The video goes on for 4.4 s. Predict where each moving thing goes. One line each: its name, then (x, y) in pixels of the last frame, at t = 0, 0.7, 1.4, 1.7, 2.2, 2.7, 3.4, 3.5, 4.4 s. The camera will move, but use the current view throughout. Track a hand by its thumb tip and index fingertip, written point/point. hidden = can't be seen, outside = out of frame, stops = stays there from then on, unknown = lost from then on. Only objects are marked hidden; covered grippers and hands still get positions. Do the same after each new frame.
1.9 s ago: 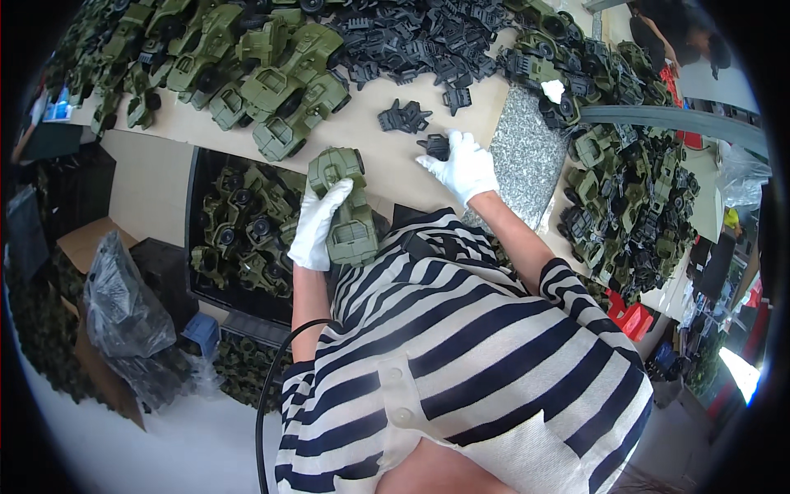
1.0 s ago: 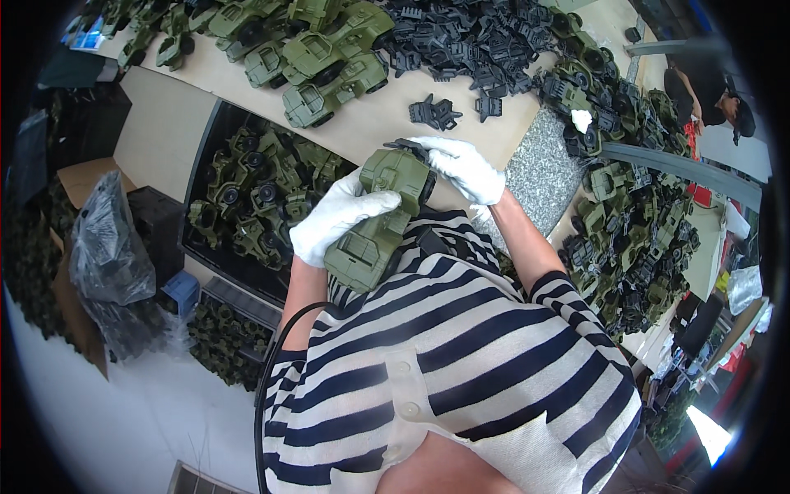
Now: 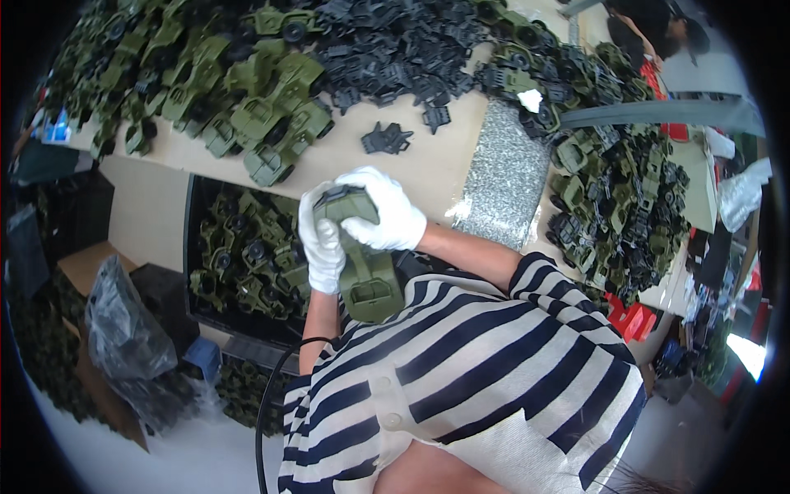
green toy jeep: hidden hidden hidden hidden (296, 224) (272, 258) (365, 205) (355, 223) (372, 238)
black plastic grille piece: (396, 138) (396, 138) (396, 138) (397, 133) (428, 163) (395, 161) hidden hidden (401, 181)
left hand: (324, 223)/(326, 186) (227, 226)/(250, 202) (258, 269)/(259, 266) (263, 267)/(257, 264) (314, 234)/(286, 215) (230, 275)/(231, 265) (365, 263)/(362, 232) (352, 242)/(284, 200) (394, 231)/(362, 161)
right hand: (347, 224)/(343, 183) (252, 10)/(265, 14) (421, 116)/(428, 106) (393, 144)/(408, 119) (428, 178)/(435, 153) (396, 177)/(391, 147) (370, 134)/(355, 127) (356, 154)/(347, 134) (404, 202)/(381, 158)

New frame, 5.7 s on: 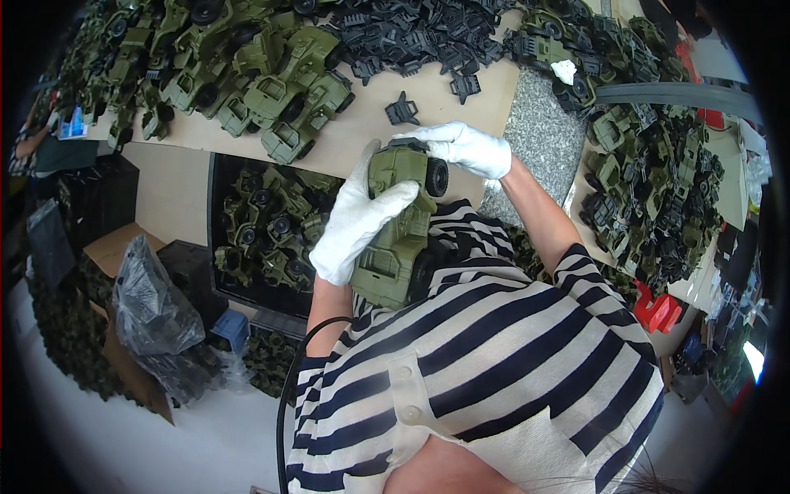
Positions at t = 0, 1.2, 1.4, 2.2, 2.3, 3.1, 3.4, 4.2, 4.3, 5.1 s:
green toy jeep: (397, 225) (329, 191) (252, 120) hidden hidden hidden hidden hidden hidden hidden
black plastic grille piece: (406, 146) (283, 148) hidden hidden hidden hidden hidden hidden hidden hidden
green toy jeep: hidden hidden hidden (321, 226) (321, 224) (316, 239) (303, 193) (355, 232) (361, 232) (362, 231)
black plastic grille piece: (401, 111) (401, 111) (401, 111) (401, 111) (401, 111) (401, 111) (401, 111) (360, 129) (348, 158) (360, 148)
left hand: (414, 185)/(378, 144) (279, 169)/(273, 147) (225, 182)/(223, 163) (340, 230)/(301, 218) (342, 233)/(307, 221) (331, 262)/(285, 262) (283, 238)/(260, 204) (366, 221)/(336, 169) (372, 225)/(348, 168) (370, 214)/(356, 168)
right hand: (426, 147)/(398, 139) (350, 210)/(352, 162) (258, 120)/(255, 106) (413, 121)/(421, 89) (415, 123)/(423, 92) (329, 173)/(309, 190) (346, 207)/(349, 157) (369, 113)/(353, 102) (365, 136)/(347, 121) (383, 141)/(359, 144)

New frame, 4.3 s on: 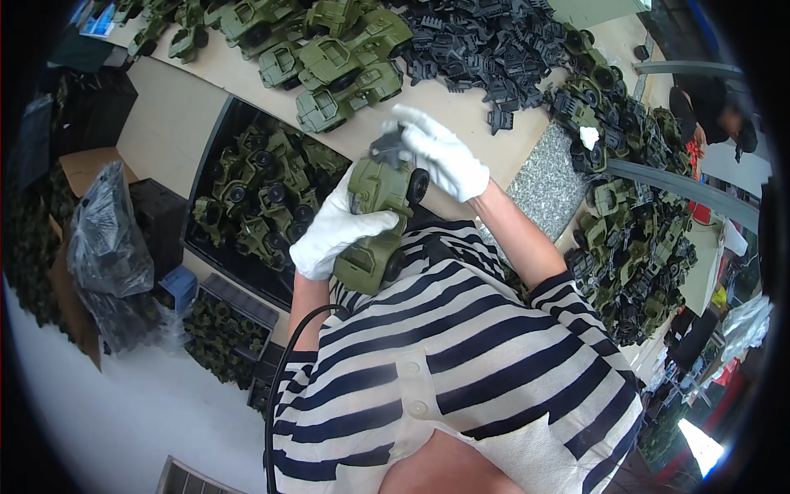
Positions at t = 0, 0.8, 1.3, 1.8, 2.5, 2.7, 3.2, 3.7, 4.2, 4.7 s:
green toy jeep: (377, 222) (381, 222) (391, 215) (392, 228) (266, 34) hidden hidden hidden hidden hidden
green toy jeep: hidden hidden hidden hidden hidden hidden (264, 201) (332, 202) (395, 207) (382, 200)
black plastic grille piece: (500, 119) (500, 119) (500, 119) (500, 119) (500, 119) (500, 119) (500, 119) (500, 119) (500, 119) (485, 128)
left hand: (393, 219)/(381, 157) (399, 208)/(392, 160) (412, 200)/(391, 150) (370, 193)/(380, 148) (230, 172)/(238, 154) (269, 192)/(260, 193) (282, 199)/(266, 186) (352, 215)/(349, 197) (395, 209)/(362, 130) (399, 198)/(394, 158)
right hand: (414, 132)/(395, 112) (424, 144)/(397, 138) (425, 128)/(394, 134) (387, 209)/(393, 147) (265, 15)/(249, 21) unknown

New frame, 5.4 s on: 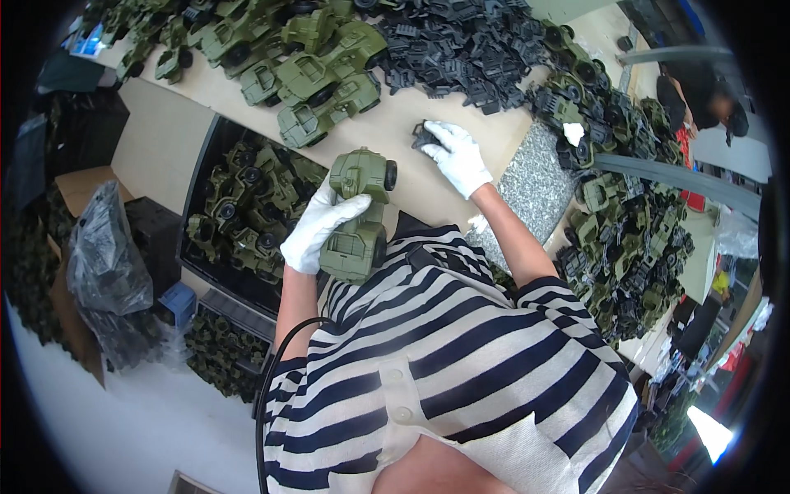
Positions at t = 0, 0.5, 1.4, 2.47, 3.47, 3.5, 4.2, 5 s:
green toy jeep: (357, 215) (374, 232) (371, 229) hidden hidden hidden hidden hidden
black plastic grille piece: (426, 136) (394, 155) (350, 165) hidden hidden hidden hidden hidden
green toy jeep: hidden hidden hidden (262, 245) (364, 192) (371, 194) (367, 205) (358, 208)
black U-shaped seat piece: hidden hidden hidden hidden hidden hidden (485, 112) (470, 151)
left hand: (370, 200)/(362, 162) (389, 219)/(385, 178) (348, 207)/(333, 156) (276, 229)/(250, 239) (352, 246)/(320, 187) (352, 249)/(312, 182) (368, 202)/(368, 170) (360, 198)/(355, 173)
right hand: (427, 152)/(425, 128) (416, 163)/(390, 149) (363, 194)/(357, 147) outside (353, 145)/(352, 132) (363, 142)/(359, 130) (482, 130)/(492, 126) (466, 128)/(475, 109)

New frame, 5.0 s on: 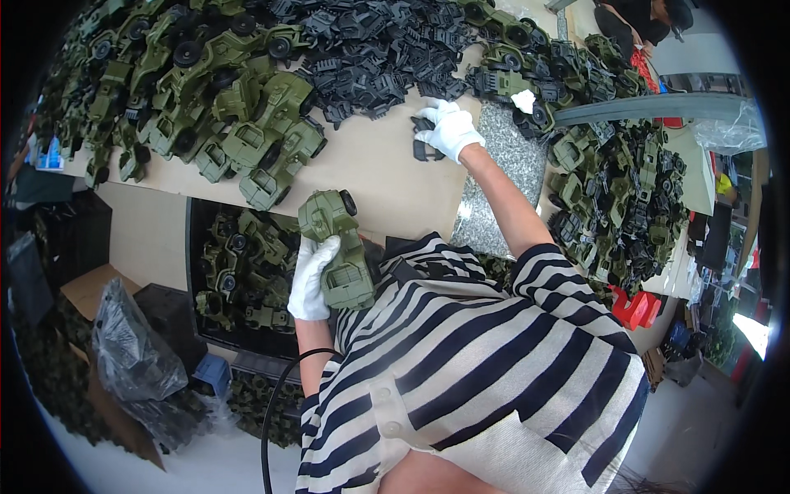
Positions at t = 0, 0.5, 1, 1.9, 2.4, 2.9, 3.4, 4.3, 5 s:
green toy jeep: (337, 248) (358, 254) (363, 266) (375, 255) (372, 280) (200, 129) hidden hidden hidden
black plastic grille piece: (423, 125) (381, 169) (374, 179) (355, 188) (344, 218) hidden hidden hidden hidden
green toy jeep: hidden hidden hidden hidden hidden hidden (290, 279) (332, 251) (358, 255)
left hand: (335, 240)/(326, 215) (361, 255)/(358, 206) (353, 250)/(362, 210) (380, 248)/(322, 193) (353, 243)/(328, 213) (248, 274)/(265, 249) (304, 268)/(275, 273) (280, 260)/(247, 233) (373, 264)/(360, 211)
right hand: (420, 134)/(424, 112) (385, 176)/(374, 162) (391, 189)/(367, 168) (375, 166)/(346, 181) (356, 237)/(343, 208) (166, 47)/(170, 44) (261, 141)/(262, 136) (375, 264)/(357, 228) (427, 160)/(432, 153)

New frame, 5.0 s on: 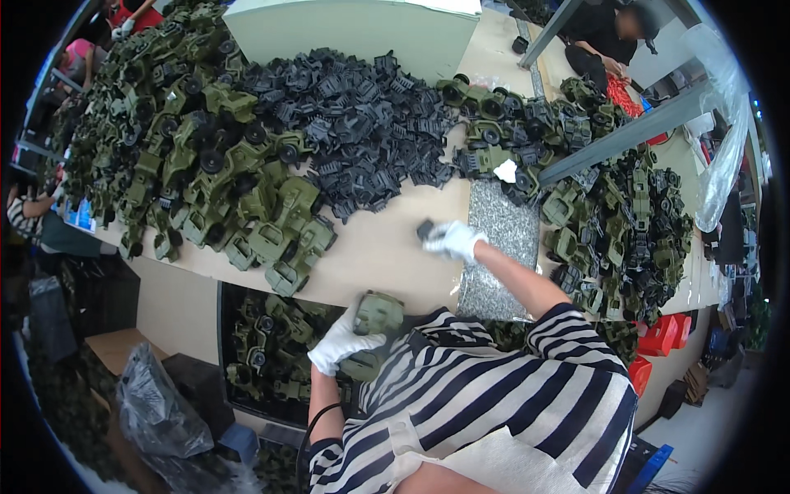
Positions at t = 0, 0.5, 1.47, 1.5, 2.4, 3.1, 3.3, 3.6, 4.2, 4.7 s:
green toy jeep: (370, 333) (353, 329) (362, 327) (362, 326) (353, 333) (363, 343) (365, 341) (376, 330) (382, 344) (282, 207)
black plastic grille piece: hidden hidden hidden hidden (394, 269) (369, 280) (369, 278) (361, 274) (352, 297) hidden
left hand: (383, 340)/(369, 295) (360, 327)/(345, 292) (366, 316)/(353, 289) (366, 316)/(353, 289) (354, 321)/(335, 294) (366, 331)/(358, 297) (367, 329)/(360, 298) (383, 317)/(345, 288) (349, 311)/(341, 294) (301, 338)/(310, 329)
right hand: (424, 243)/(429, 235) (401, 86)/(414, 85) (434, 171)/(434, 169) (436, 172)/(437, 170) (401, 279)/(393, 252) (386, 281)/(365, 275) (386, 279)/(365, 273) (375, 262)/(359, 271) (363, 304)/(351, 289) (243, 162)/(246, 155)

